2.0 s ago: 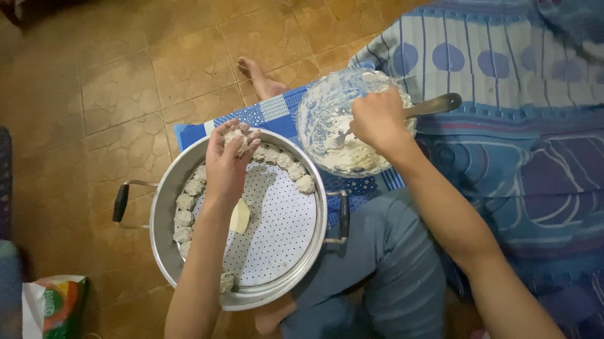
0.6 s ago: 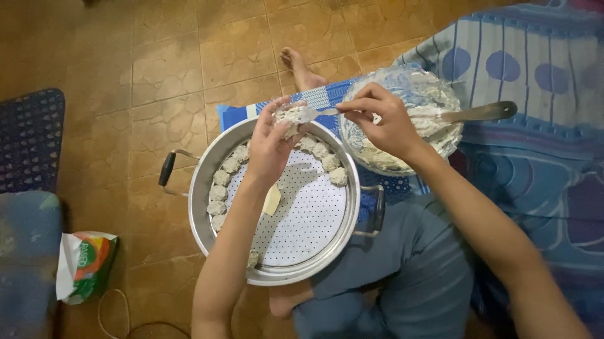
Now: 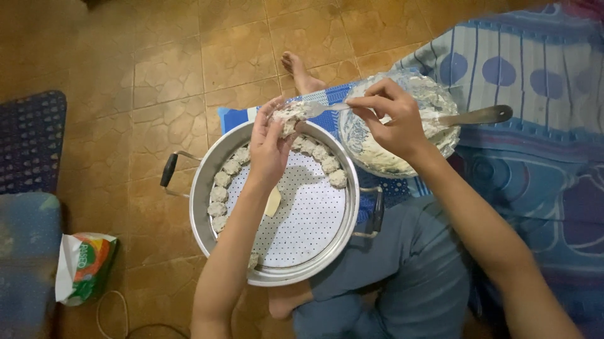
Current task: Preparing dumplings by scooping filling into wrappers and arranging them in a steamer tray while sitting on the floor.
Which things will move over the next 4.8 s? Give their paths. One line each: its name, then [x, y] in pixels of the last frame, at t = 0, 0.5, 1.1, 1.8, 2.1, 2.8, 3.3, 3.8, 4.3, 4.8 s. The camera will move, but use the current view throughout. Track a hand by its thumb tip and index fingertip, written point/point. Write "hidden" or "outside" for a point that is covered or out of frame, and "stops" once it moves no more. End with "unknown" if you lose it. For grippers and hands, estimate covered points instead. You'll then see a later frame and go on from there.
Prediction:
metal fork: [332, 107] [325, 112] [328, 113] [325, 117] [324, 118] [328, 109] [327, 118] stops
white ball of dumpling filling: [288, 116] [283, 117] [282, 118] [283, 122] [282, 122] [279, 125] [278, 127] stops
left hand: [279, 120]/[278, 99] [274, 118]/[272, 96] [280, 120]/[275, 99] [276, 122]/[271, 95] [275, 122]/[269, 92] [262, 116]/[276, 95] [259, 115]/[279, 97] [256, 114]/[284, 105] stops
right hand: [355, 103]/[346, 99] [349, 110]/[340, 106] [350, 108]/[341, 107] [348, 112]/[338, 111] [346, 114]/[337, 112] [354, 106]/[346, 102] [351, 112]/[343, 113] [353, 108]/[345, 111] [352, 111]/[341, 112] [351, 110]/[339, 113]

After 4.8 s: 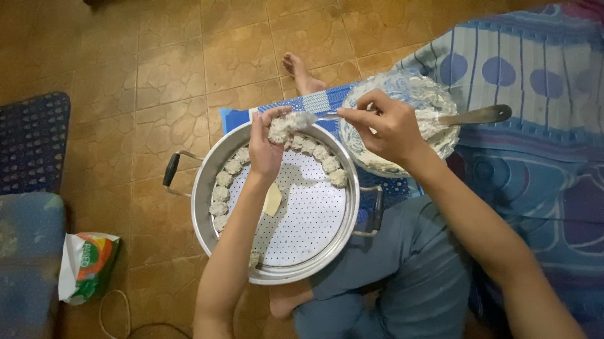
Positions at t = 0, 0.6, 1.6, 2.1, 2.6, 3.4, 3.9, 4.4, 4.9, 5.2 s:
metal fork: [325, 116] [320, 118] [315, 127] [319, 112] [318, 116] [310, 116] [312, 123] [315, 123] [316, 112] [316, 114]
white ball of dumpling filling: [279, 130] [279, 129] [263, 118] [268, 116] [266, 122] [266, 124] [267, 123] [264, 118] [269, 116] [262, 117]
left hand: [255, 111]/[288, 106] [255, 111]/[286, 105] [237, 115]/[253, 90] [244, 120]/[254, 93] [246, 119]/[255, 98] [243, 119]/[257, 98] [242, 118]/[256, 97] [234, 121]/[252, 92] [245, 125]/[257, 96] [238, 126]/[245, 96]
right hand: [351, 109]/[338, 112] [346, 112]/[336, 115] [340, 123]/[332, 124] [346, 110]/[335, 111] [342, 115]/[333, 116] [339, 119]/[321, 114] [341, 121]/[324, 120] [343, 119]/[328, 120] [345, 114]/[332, 114] [343, 114]/[332, 114]

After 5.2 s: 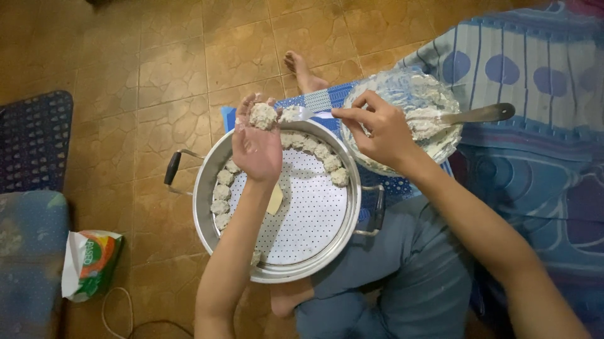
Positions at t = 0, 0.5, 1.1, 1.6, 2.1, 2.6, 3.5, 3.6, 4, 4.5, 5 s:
white ball of dumpling filling: [263, 117] [271, 116] [273, 119] [276, 119] stops
left hand: [239, 126]/[247, 95] [241, 120]/[262, 91] [243, 120]/[263, 96] [244, 117]/[269, 96] [245, 116]/[270, 94] stops

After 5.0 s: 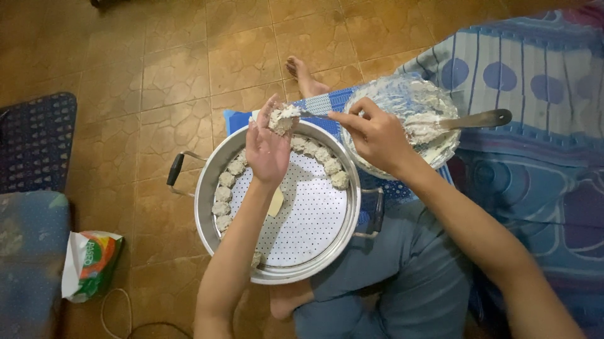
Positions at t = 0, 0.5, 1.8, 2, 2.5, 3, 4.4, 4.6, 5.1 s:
metal fork: [316, 114] [317, 109] [321, 106] [320, 127] [323, 114] [318, 121] [319, 112] [319, 115] [315, 121]
left hand: [252, 121]/[274, 94] [253, 123]/[272, 91] [234, 121]/[266, 98] [233, 122]/[264, 98] [237, 124]/[258, 101] [246, 120]/[266, 101] [249, 119]/[268, 101] [249, 119]/[269, 99] [255, 120]/[271, 99]

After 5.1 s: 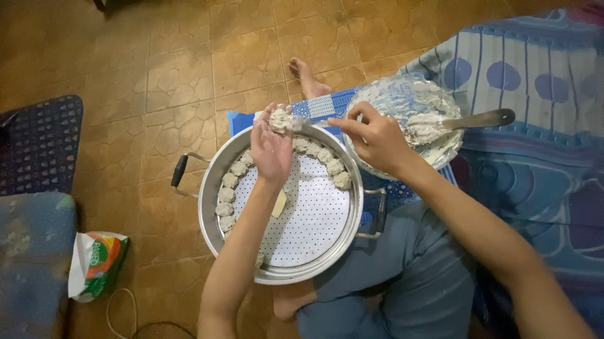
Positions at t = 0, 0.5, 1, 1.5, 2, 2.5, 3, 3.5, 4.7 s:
left hand: [257, 121]/[273, 100] [260, 121]/[278, 101] [249, 120]/[269, 99] [250, 121]/[262, 107] [251, 120]/[269, 105] [254, 120]/[272, 105] [257, 121]/[273, 107] [258, 121]/[278, 103] [257, 127]/[266, 99]

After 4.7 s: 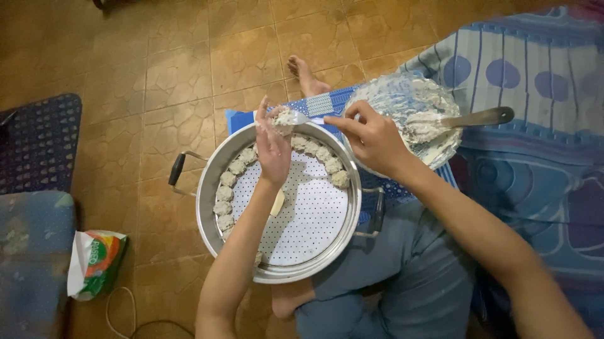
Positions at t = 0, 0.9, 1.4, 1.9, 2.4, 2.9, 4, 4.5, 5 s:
metal fork: [313, 120] [317, 109] [314, 121] [312, 123] [314, 111] [308, 114] [319, 99] [312, 114] [318, 108]
white ball of dumpling filling: [281, 117] [275, 122] [273, 119] [274, 119] [274, 120] [275, 117] [264, 116] [267, 112] [269, 113]
left hand: [257, 125]/[265, 97] [246, 123]/[259, 94] [244, 123]/[257, 94] [246, 123]/[257, 94] [247, 123]/[259, 91] [250, 126]/[260, 92] [231, 120]/[246, 88] [221, 119]/[256, 89] [231, 115]/[255, 97]
right hand: [344, 122]/[324, 121] [352, 116]/[330, 108] [347, 122]/[328, 120] [346, 123]/[324, 121] [347, 118]/[325, 110] [342, 122]/[321, 114] [350, 109]/[331, 100] [343, 116]/[327, 115] [347, 111]/[330, 111]

